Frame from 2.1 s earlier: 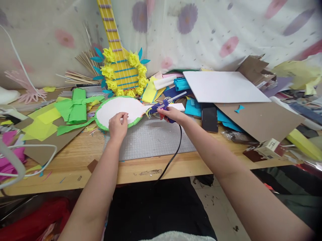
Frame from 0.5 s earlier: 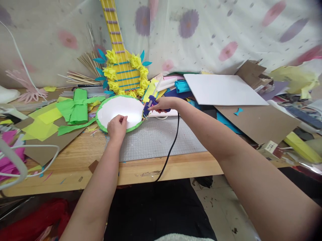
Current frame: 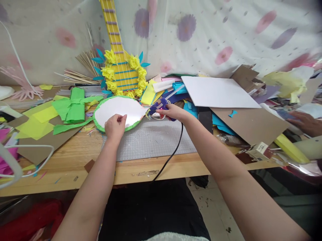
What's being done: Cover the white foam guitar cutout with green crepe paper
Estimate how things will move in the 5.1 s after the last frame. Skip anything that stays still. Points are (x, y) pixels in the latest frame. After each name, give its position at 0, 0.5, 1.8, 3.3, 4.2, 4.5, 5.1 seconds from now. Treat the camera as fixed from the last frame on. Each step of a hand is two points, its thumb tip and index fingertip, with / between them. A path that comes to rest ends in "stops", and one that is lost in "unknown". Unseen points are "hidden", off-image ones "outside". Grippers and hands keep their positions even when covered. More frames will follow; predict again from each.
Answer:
purple hot glue gun: (161, 107) (183, 118) stops
left hand: (125, 116)/(124, 119) (138, 125)/(128, 112) (135, 119)/(125, 112) (131, 120)/(125, 112) (128, 119)/(126, 112) (126, 117)/(127, 112) (133, 110)/(130, 112)
right hand: (155, 111)/(160, 114) (178, 121)/(178, 124) (137, 121)/(141, 117) (131, 116)/(137, 114) (137, 110)/(138, 115) (151, 115)/(153, 122) (156, 114)/(158, 122)

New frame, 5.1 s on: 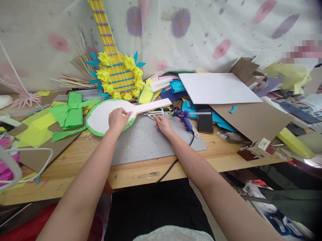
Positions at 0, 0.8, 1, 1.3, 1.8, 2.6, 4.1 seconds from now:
white foam guitar cutout with green paper: (120, 114) (118, 111) (117, 104) (108, 95) (111, 109) (115, 125) hidden
left hand: (130, 113)/(127, 115) (136, 111)/(137, 102) (136, 102)/(133, 92) (138, 102)/(141, 93) (129, 122)/(139, 115) (125, 111)/(129, 107) unknown
right hand: (153, 116)/(157, 123) (153, 119)/(156, 121) (154, 118)/(156, 122) (152, 120)/(156, 126) (145, 129)/(149, 117) (151, 135)/(154, 127) (150, 120)/(150, 112)

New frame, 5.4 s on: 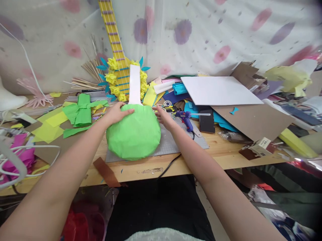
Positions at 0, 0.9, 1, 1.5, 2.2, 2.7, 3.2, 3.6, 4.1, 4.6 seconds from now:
white foam guitar cutout with green paper: (134, 123) (136, 127) (135, 127) (135, 129) (112, 97) (109, 111) (115, 119) (117, 121) (113, 121) (118, 123)
left hand: (134, 110)/(127, 107) (137, 110)/(133, 111) (137, 110)/(133, 110) (139, 111)/(133, 110) (113, 84)/(100, 83) (120, 108)/(120, 106) (131, 117)/(130, 112) (136, 131)/(138, 108) (130, 121)/(129, 110) (137, 118)/(137, 110)

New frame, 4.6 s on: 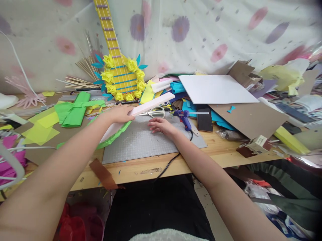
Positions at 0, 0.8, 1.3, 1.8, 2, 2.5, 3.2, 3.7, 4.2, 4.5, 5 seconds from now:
white foam guitar cutout with green paper: (115, 123) (112, 105) (113, 110) (109, 122) (107, 125) stops
left hand: (135, 118)/(135, 110) (114, 105)/(114, 89) (117, 90)/(117, 85) (117, 100)/(114, 97) (120, 105)/(119, 103) (134, 106)/(133, 112) (151, 121)/(152, 122) (151, 122)/(152, 125) (148, 119)/(149, 119) (150, 122)/(152, 122) (147, 119)/(149, 119)
right hand: (150, 123)/(150, 122) (151, 99)/(151, 100) (154, 104)/(147, 109) (145, 114)/(140, 117) (142, 120)/(137, 121) (149, 118)/(153, 121) (149, 117)/(154, 125) (149, 119)/(155, 125) (150, 119)/(155, 126) (152, 121)/(155, 127) (150, 122)/(155, 128)

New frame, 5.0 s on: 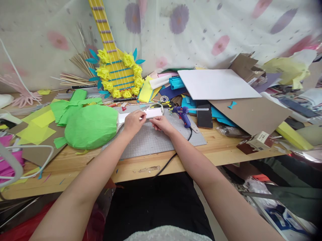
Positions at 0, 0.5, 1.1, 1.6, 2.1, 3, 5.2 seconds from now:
white foam guitar cutout with green paper: (102, 125) (102, 125) (102, 125) (102, 125) (101, 125) (97, 131) (91, 132)
green crepe paper roll: (73, 104) (73, 104) (73, 104) (73, 104) (73, 104) (73, 104) (138, 99)
left hand: (144, 117)/(146, 117) (147, 118)/(147, 122) (149, 120)/(150, 121) (146, 119)/(147, 120) (133, 111)/(131, 118) (133, 132)/(134, 121) (138, 116)/(136, 109)

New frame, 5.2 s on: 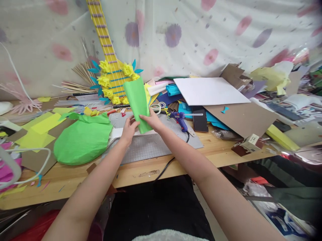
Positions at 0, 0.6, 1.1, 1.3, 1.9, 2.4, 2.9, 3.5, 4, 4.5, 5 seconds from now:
green crepe paper roll: (138, 106) (134, 118) (134, 119) (127, 123) (127, 118) (132, 129) (133, 129) (131, 133) (130, 134) (133, 127) (128, 123)
left hand: (139, 121)/(136, 115) (130, 119)/(131, 117) (130, 120)/(129, 118) (128, 117)/(128, 118) (101, 103)/(109, 109) (109, 120)/(111, 121) (113, 118)/(114, 118) (116, 125)/(116, 121) (114, 124)/(114, 120) (113, 124)/(115, 120) (106, 109)/(108, 110)
right hand: (139, 116)/(140, 108) (147, 116)/(143, 117) (151, 112)/(152, 109) (139, 124)/(136, 114) (147, 124)/(144, 117) (145, 137)/(142, 128) (145, 139)/(142, 130) (144, 145)/(140, 135) (145, 146)/(138, 136) (147, 135)/(143, 130) (141, 137)/(139, 131)

